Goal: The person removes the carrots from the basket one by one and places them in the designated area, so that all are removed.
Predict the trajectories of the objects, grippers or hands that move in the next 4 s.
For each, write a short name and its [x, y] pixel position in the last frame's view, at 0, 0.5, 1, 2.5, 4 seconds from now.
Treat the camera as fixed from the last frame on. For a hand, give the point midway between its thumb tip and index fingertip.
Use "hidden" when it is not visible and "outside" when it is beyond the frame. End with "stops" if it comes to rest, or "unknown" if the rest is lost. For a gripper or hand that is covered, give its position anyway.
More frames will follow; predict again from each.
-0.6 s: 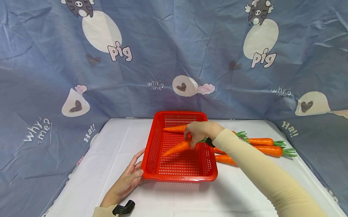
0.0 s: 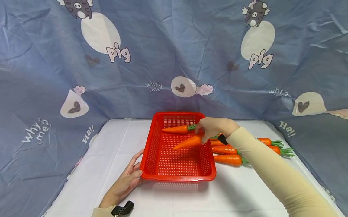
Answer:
orange carrot with green top: [192, 142] [202, 138] [214, 136] [257, 144] [274, 155]
right hand: [195, 140] [207, 137] [217, 137] [262, 147] [279, 158]

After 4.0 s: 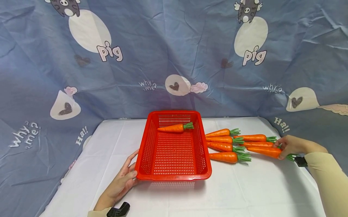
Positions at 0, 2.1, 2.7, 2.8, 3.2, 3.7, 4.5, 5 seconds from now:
orange carrot with green top: [269, 151] [267, 156] [260, 156] stops
right hand: [273, 153] [270, 151] [266, 147] [265, 147] [260, 143] [253, 139] [245, 135] [239, 133]

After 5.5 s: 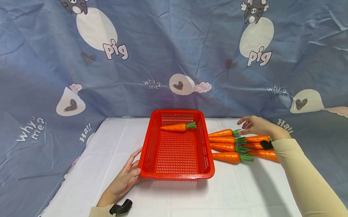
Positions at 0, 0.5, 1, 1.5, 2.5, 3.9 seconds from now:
right hand: [233, 130] [223, 127] [214, 124] [204, 123] [182, 124] [174, 128]

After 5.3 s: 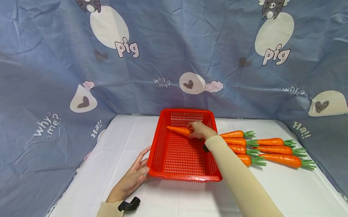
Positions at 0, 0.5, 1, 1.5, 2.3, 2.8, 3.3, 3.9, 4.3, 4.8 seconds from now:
orange carrot with green top: [183, 131] [182, 132] [182, 132] [183, 134] [185, 130] [188, 129] [197, 128] [208, 129] [217, 130] [229, 132]
right hand: [184, 133] [184, 134] [184, 135] [186, 135] [189, 131] [192, 129] [202, 128] [213, 129] [222, 131] [233, 133]

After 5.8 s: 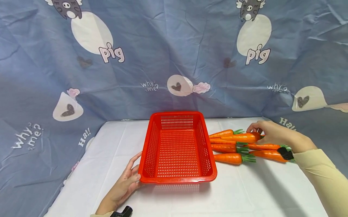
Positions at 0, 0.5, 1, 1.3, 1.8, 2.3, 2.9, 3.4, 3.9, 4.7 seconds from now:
orange carrot with green top: [243, 138] [254, 145] [259, 152] [262, 153] [268, 154] [275, 156] [278, 161] [274, 162] [274, 163] [275, 165]
right hand: [247, 140] [258, 147] [266, 155] [269, 155] [274, 156] [282, 158] [286, 163] [281, 164] [279, 165] unknown

